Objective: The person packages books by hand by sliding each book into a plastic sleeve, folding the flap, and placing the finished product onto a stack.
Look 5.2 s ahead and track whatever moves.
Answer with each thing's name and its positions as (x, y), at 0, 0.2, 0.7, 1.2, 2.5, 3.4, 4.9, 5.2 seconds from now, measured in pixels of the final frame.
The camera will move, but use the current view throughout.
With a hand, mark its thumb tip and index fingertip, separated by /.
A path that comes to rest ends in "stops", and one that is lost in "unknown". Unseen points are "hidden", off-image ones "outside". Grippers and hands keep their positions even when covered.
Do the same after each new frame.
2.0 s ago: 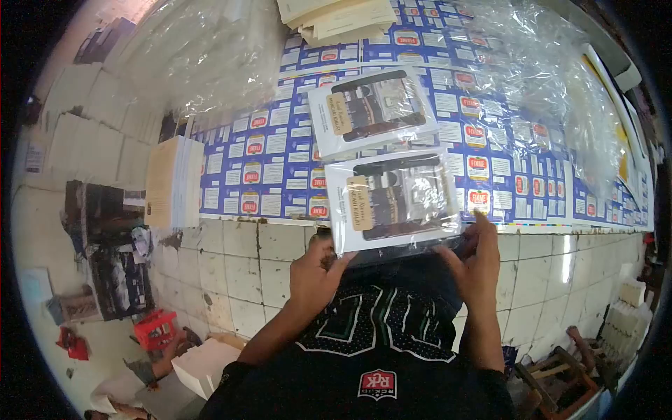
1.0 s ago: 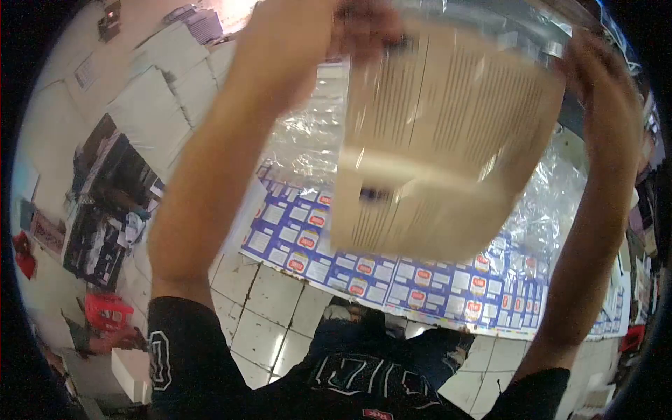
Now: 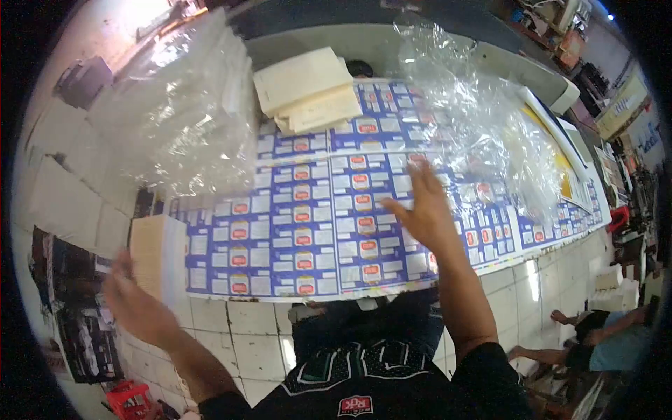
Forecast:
clear plastic sleeve: hidden (451, 189) (446, 214) (419, 236) (346, 230) (362, 227) (334, 217) (334, 217)
left hand: (122, 264)/(122, 248) (325, 273)/(318, 248) (328, 260)/(312, 236) (362, 252)/(348, 217) (272, 211)/(264, 199) (353, 234)/(356, 237) (172, 261)/(145, 248) (148, 280)/(133, 262)
right hand: (388, 198)/(411, 164) (369, 273)/(388, 235) (469, 196)/(479, 186) (473, 271)/(473, 280) (423, 206)/(430, 218) (402, 243)/(384, 274) (372, 339)/(372, 335) (363, 356)/(350, 332)

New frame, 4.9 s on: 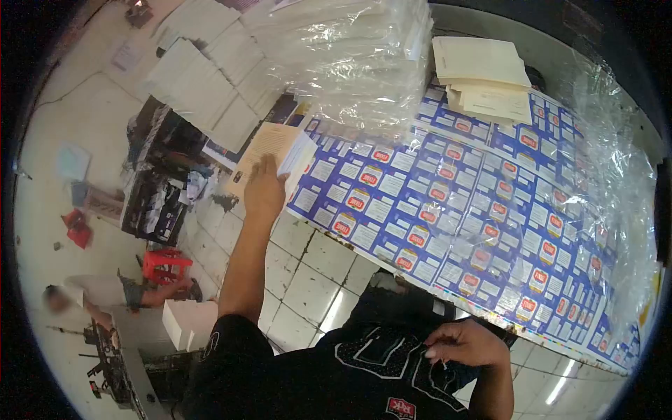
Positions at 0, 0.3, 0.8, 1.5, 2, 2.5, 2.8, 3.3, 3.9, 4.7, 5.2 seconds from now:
white paperback book with tan back cover: (266, 161) (262, 156) (521, 340) (509, 354) (470, 317) (463, 317) (491, 317) (459, 342) (438, 334) (475, 301) (480, 289)
left hand: (288, 173)/(265, 150) (256, 179)/(248, 157) outside/(500, 419) (466, 285)/(462, 268) (449, 218)/(464, 201) (451, 211)/(453, 217) (442, 195)/(449, 217) (429, 255)/(429, 219) (423, 255)/(426, 231) (423, 267)/(426, 251) (418, 274)/(418, 254)
right hand: (430, 346)/(430, 342) (413, 357)/(417, 327) (526, 359)/(534, 342) (522, 371)/(530, 356) (496, 325)/(504, 299) (484, 324)/(491, 297) (517, 325)/(516, 305) (488, 341)/(492, 313) (465, 338)/(470, 311) (497, 322)/(506, 305) (496, 307)/(504, 295)

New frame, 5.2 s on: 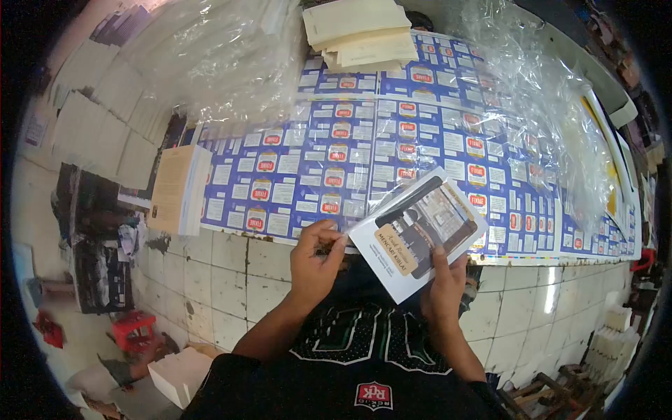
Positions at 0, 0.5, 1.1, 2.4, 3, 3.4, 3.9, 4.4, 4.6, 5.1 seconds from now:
clear plastic sleeve: (365, 178) (360, 179) (368, 207) (375, 234) (377, 191) (368, 157) (375, 164) (386, 174) (391, 172) (385, 171)
white paperback book with tan back cover: (417, 234) (385, 227) (362, 291) (374, 227) (380, 149) (380, 113) stops
white paperback book with tan back cover: (173, 189) (173, 189) (173, 189) (173, 189) (173, 189) (173, 189) (192, 190) (469, 296) (462, 299) (396, 308)
left hand: (343, 241)/(335, 221) (329, 221)/(336, 212) (320, 279)/(323, 264) (321, 251)/(335, 257) (333, 236)/(340, 229) (233, 175)/(199, 159) (178, 233)/(169, 214) (374, 236)/(372, 204) (370, 228)/(368, 220) (367, 225)/(370, 220)
right hand: (439, 245)/(445, 231) (401, 263)/(409, 239) (410, 273)/(402, 275) (429, 264)/(422, 262) (429, 241)/(419, 240) (439, 197)/(434, 198) (425, 264)/(440, 227) (490, 307)/(489, 292) (482, 313)/(482, 293) (415, 321)/(414, 291)

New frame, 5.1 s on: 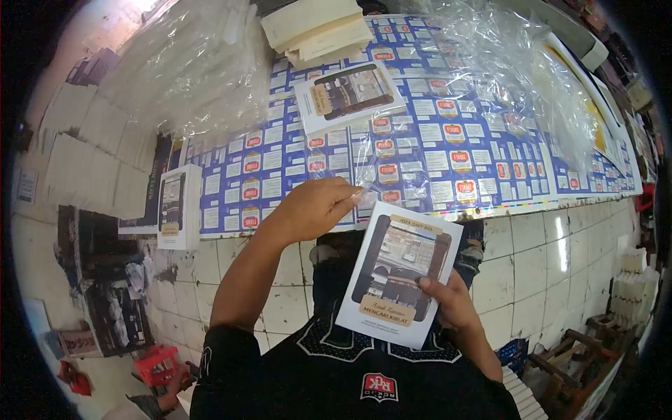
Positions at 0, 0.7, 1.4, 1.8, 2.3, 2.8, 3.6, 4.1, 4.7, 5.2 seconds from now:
clear plastic sleeve: (359, 142) (362, 146) (358, 144) (361, 144) (359, 138) (364, 132) (354, 176) (361, 204) (319, 43) (152, 16)
white paperback book with tan back cover: (349, 96) (349, 96) (349, 96) (349, 96) (348, 97) (349, 100) (362, 135) (364, 161) outside outside
white paperback book with tan back cover: (400, 274) (404, 249) (401, 229) (395, 213) (372, 204) (374, 171) (363, 206) (371, 235) (336, 91) (155, 22)
left hand: (353, 196)/(356, 192) (342, 218)/(340, 179) (324, 231)/(316, 210) (330, 232)/(319, 213) (313, 196)/(321, 187) (327, 221)/(322, 209) (310, 257)/(309, 242) (319, 286)/(332, 299) (190, 198)/(213, 194) (117, 71)/(122, 86)
right hand: (421, 282)/(415, 255) (430, 257)/(424, 239) (422, 236)/(421, 222) (417, 223)/(418, 207) (432, 225)/(456, 167) (436, 198)/(439, 192) (446, 233)/(445, 228) (439, 221)/(427, 217) (422, 61)/(440, 36) outside

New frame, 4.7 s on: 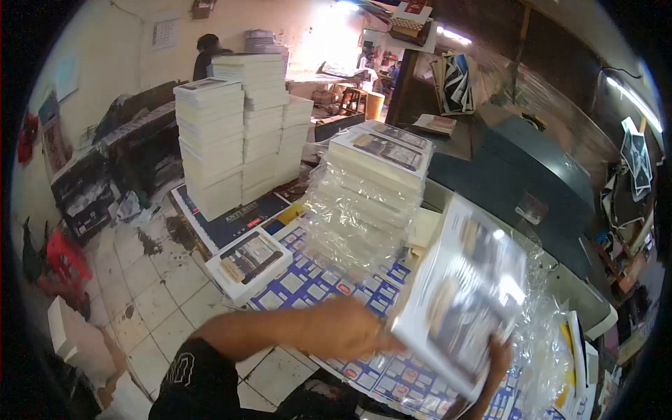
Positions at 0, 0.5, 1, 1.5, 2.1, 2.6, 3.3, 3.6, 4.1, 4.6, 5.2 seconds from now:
clear plastic sleeve: (458, 299) (390, 144) hidden hidden hidden hidden hidden hidden hidden hidden hidden
white paperback book with tan back cover: (478, 252) (397, 133) hidden hidden hidden hidden hidden hidden hidden hidden hidden
white paperback book with tan back cover: (446, 331) (386, 149) hidden hidden hidden hidden hidden hidden hidden hidden hidden
clear plastic sleeve: hidden hidden (441, 371) (411, 378) (406, 367) (411, 364) (409, 360) (413, 361) (424, 348) (406, 344) (406, 344)
white paperback book with tan back cover: (249, 260) (249, 260) (249, 260) (249, 260) (249, 260) (249, 260) (249, 260) (249, 260) (249, 260) (249, 260) (376, 351)
left hand: (388, 348)/(387, 349) (344, 155)/(330, 164) (376, 356)/(380, 340) (382, 372)/(383, 358) (390, 315)/(388, 295) (404, 319)/(397, 303) (420, 345)/(419, 339) (425, 358)/(429, 350) (441, 357)/(447, 351) (315, 288)/(297, 251) (361, 386)/(368, 360)
right hand: (484, 331)/(502, 317) (433, 153)/(434, 167) (403, 385)/(430, 366) (457, 393)/(470, 394) (456, 388)/(464, 388) (460, 394)/(463, 395) (428, 376)/(436, 370) (431, 373)/(437, 368) (436, 381)/(439, 379) (437, 398)/(453, 391) outside/(389, 396)

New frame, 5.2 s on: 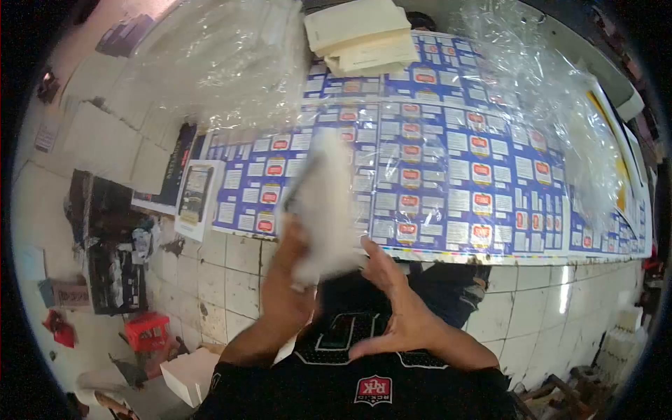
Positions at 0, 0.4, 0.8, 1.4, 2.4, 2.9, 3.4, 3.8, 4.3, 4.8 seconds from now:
clear plastic sleeve: (383, 173) (382, 170) (381, 172) (382, 173) (380, 174) (367, 202) (374, 233) (373, 242) (385, 261) (388, 200)
white paperback book with tan back cover: (320, 205) (491, 284) (439, 296) (429, 258) (421, 237) (365, 273) (375, 295) (369, 295) (380, 262) (384, 158)
left hand: (318, 265)/(303, 226) (412, 246)/(402, 219) (386, 213)/(385, 206) (363, 235)/(365, 215) (362, 260)/(353, 234) (318, 246)/(323, 233) (331, 311)/(334, 293) (326, 272)/(334, 268) (339, 278)/(343, 267) (344, 217)/(351, 209)
right hand: (355, 350)/(353, 268) (519, 289)/(518, 277) (460, 298)/(461, 270) (458, 264)/(457, 249) (450, 243)/(452, 228) (455, 233)/(430, 231) (419, 319)/(420, 306) (400, 303)/(404, 280) (418, 292)/(418, 279) (425, 235)/(418, 230)

